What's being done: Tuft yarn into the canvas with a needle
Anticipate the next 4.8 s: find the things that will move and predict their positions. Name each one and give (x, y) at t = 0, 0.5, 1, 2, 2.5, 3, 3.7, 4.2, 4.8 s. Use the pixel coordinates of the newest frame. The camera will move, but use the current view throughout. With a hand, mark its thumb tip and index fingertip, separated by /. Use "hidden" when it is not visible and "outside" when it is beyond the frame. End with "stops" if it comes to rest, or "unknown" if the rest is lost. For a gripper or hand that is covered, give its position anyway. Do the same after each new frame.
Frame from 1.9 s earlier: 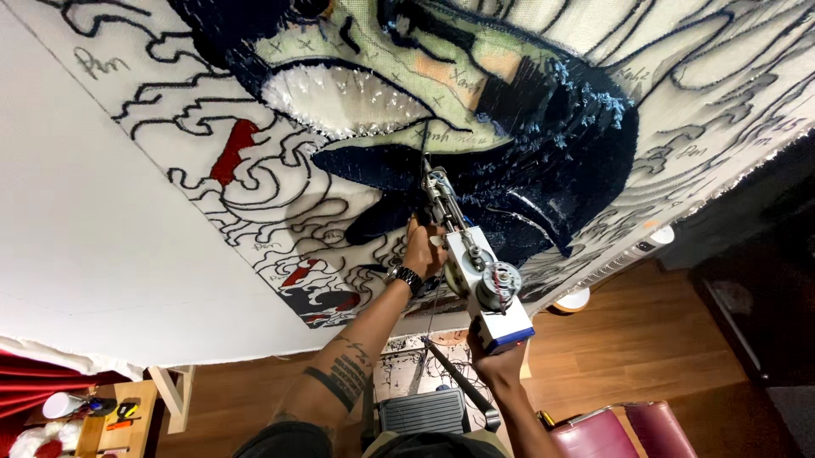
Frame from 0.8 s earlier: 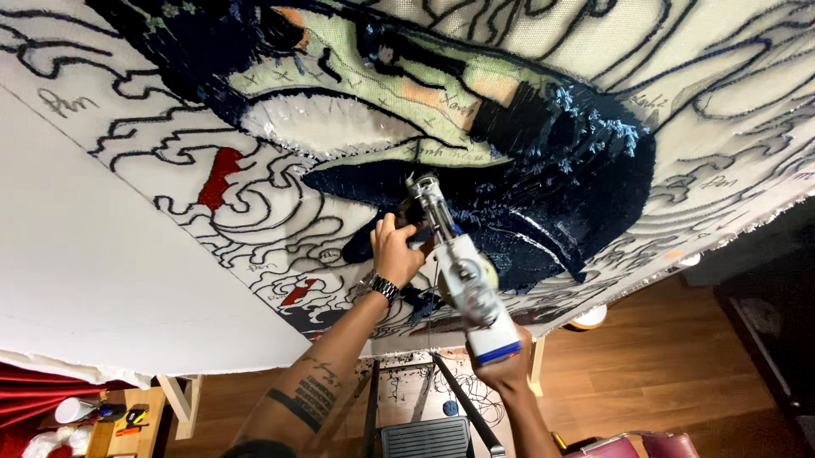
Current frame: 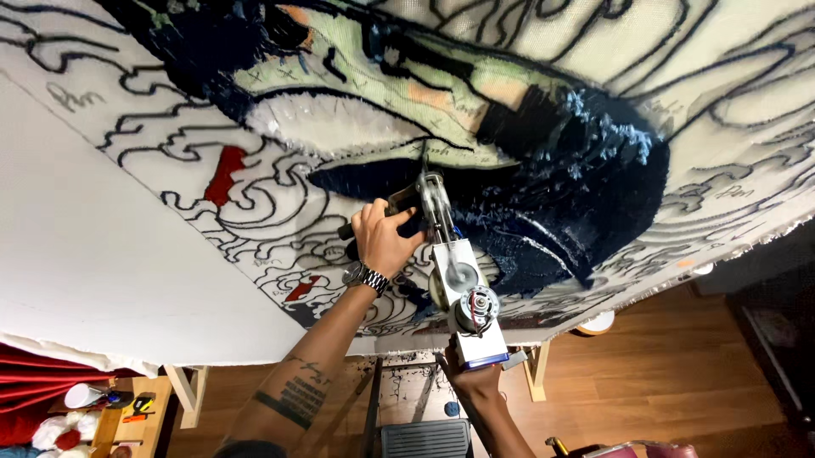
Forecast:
white and blue tufting gun: (460, 270) (460, 264) (461, 256) (505, 267) (528, 323) (499, 316) (491, 296) (478, 280) (462, 273)
left hand: (428, 230)/(414, 210) (428, 223)/(413, 201) (433, 218)/(416, 194) (437, 230)/(448, 233) (477, 280)/(464, 291) (463, 294)/(463, 287) (456, 282)/(458, 272) (448, 265)/(449, 251) (431, 240)/(420, 231)
right hand: (468, 342)/(463, 332) (453, 353)/(462, 331) (453, 360)/(462, 324) (485, 354)/(494, 336) (500, 417)/(503, 406) (486, 413)/(489, 392) (475, 389)/(487, 379) (509, 354)/(502, 348) (469, 357)/(478, 336)

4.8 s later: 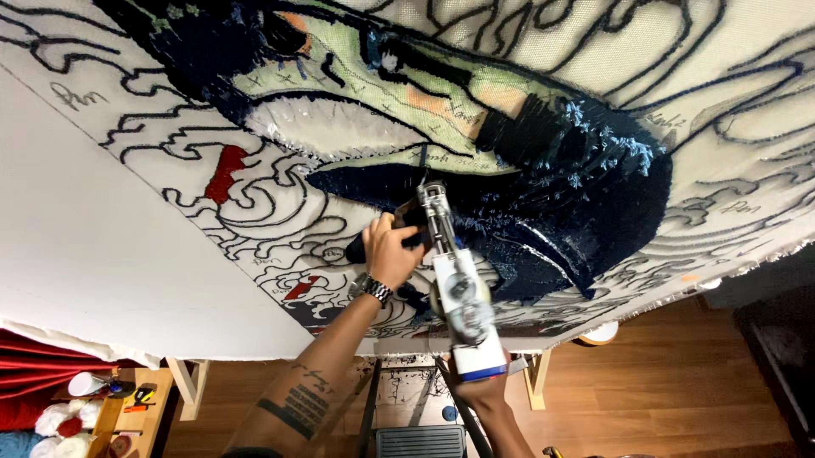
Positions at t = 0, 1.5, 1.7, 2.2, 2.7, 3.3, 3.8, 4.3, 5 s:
white and blue tufting gun: (457, 276) (455, 270) (454, 269) (458, 265) (460, 258) (473, 260) (520, 299) (522, 321) (504, 311)
left hand: (427, 242)/(417, 232) (394, 222)/(404, 213) (394, 220)/(403, 209) (394, 207)/(408, 196) (392, 202)/(409, 188) (434, 223)/(422, 213) (464, 253)/(456, 257) (473, 283)/(465, 284) (459, 284)/(456, 286)
right hand: (461, 361)/(471, 340) (444, 374)/(446, 342) (445, 376)/(450, 341) (450, 378)/(459, 334) (449, 366)/(452, 331) (468, 337)/(476, 319) (507, 389)/(510, 371) (502, 417)/(502, 397) (488, 412)/(488, 372)

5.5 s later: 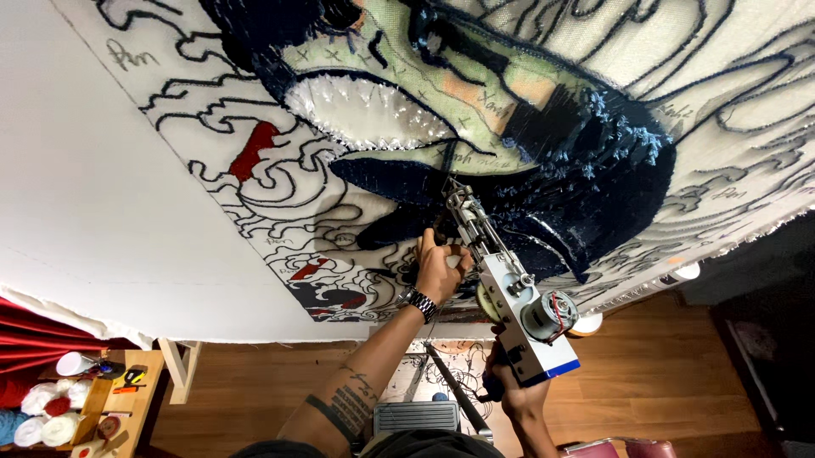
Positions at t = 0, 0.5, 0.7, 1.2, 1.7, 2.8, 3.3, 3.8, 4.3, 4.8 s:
white and blue tufting gun: (506, 280) (481, 266) (477, 263) (474, 261) (481, 284) (481, 269) (482, 261) (476, 259) stops
left hand: (466, 259)/(470, 256) (469, 242)/(464, 240) (462, 232)/(449, 243) (427, 241)/(444, 241) (451, 261)/(446, 259) (438, 248)/(446, 242) (452, 240)/(455, 238) (456, 228)/(447, 225) (447, 224)/(441, 212) (426, 214)/(441, 203)
right hand: (493, 366)/(498, 338) (472, 345)/(488, 323) (466, 348)/(472, 329) (469, 348)/(476, 334) (485, 363)/(489, 354) (474, 356)/(485, 339) (472, 345)/(482, 326) (484, 334)/(488, 323) (468, 335)/(480, 320) (462, 340)/(472, 318)

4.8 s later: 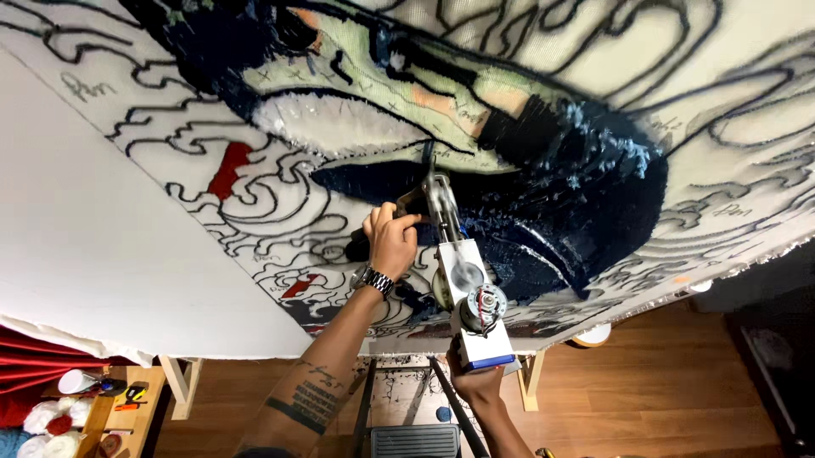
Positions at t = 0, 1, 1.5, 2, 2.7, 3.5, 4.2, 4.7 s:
white and blue tufting gun: (463, 268) (466, 254) (473, 249) (518, 274) (549, 310) (540, 323) (517, 314) (509, 310)
left hand: (408, 228)/(423, 217) (409, 211)/(425, 200) (421, 208)/(426, 198) (451, 243)/(464, 246) (503, 279)/(497, 266) (487, 295)/(476, 291) (464, 303)/(458, 302) (462, 299)/(456, 298)
right hand: (449, 357)/(459, 334) (462, 342)/(470, 326) (453, 341)/(471, 317) (508, 371)/(505, 333) (528, 413)/(520, 369) (524, 423)/(514, 378) (507, 409)/(509, 373) (500, 401)/(498, 366)

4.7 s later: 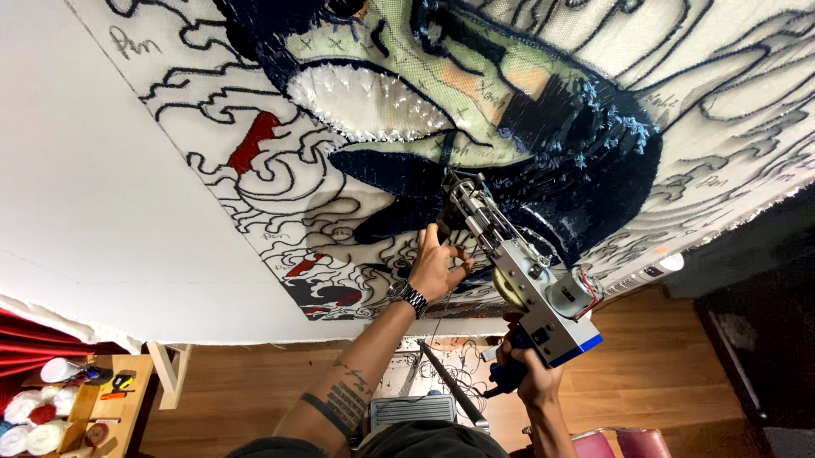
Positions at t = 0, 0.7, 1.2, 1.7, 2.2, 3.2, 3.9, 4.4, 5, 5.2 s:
white and blue tufting gun: (520, 271) (489, 244) (468, 241) (464, 238) (465, 233) (471, 220) (510, 224) (542, 283) (527, 280) (518, 272)
left hand: (474, 264)/(467, 264) (464, 225)/(449, 213) (430, 196)/(426, 186) (407, 190)/(426, 183) (405, 183)/(426, 179) (407, 165)/(431, 161) (444, 200)/(452, 197) (498, 239)/(487, 251) (486, 255)/(477, 255) (481, 252)/(472, 254)
right hand: (514, 351)/(510, 321) (477, 318)/(486, 307) (443, 316)/(455, 302) (438, 312)/(448, 298) (441, 314)/(453, 292) (444, 305)/(458, 284) (490, 307)/(495, 291) (524, 369)/(520, 335) (522, 367)/(521, 346) (508, 358)/(512, 337)

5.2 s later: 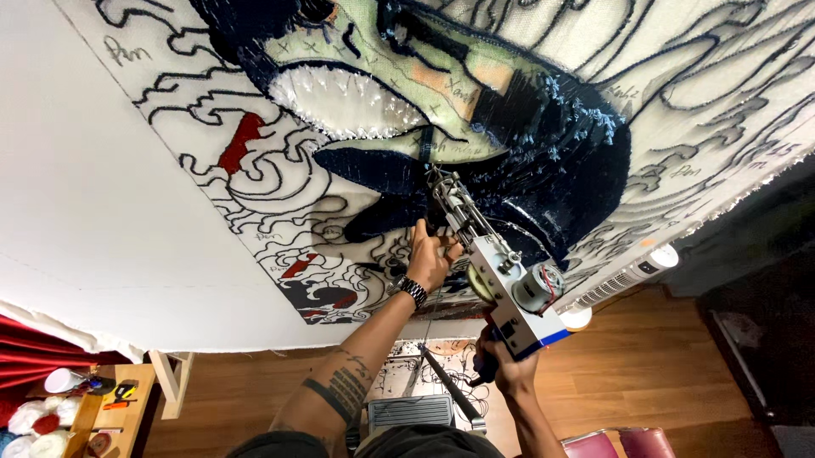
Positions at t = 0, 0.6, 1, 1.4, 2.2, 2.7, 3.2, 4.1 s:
white and blue tufting gun: (495, 261) (491, 257) (489, 257) (485, 256) (472, 266) (467, 266) (467, 259) (449, 235)
left hand: (461, 244)/(453, 247) (457, 240)/(452, 244) (455, 241)/(452, 241) (451, 240)/(452, 239) (446, 259)/(446, 245) (446, 256)/(444, 244) (442, 252)/(440, 240) (417, 205)/(411, 199)
right hand: (486, 343)/(490, 323) (481, 339)/(486, 322) (480, 337)/(484, 314) (474, 336)/(478, 323) (467, 345)/(476, 328) (462, 344)/(466, 330) (454, 343)/(463, 322) (455, 311)/(461, 289)

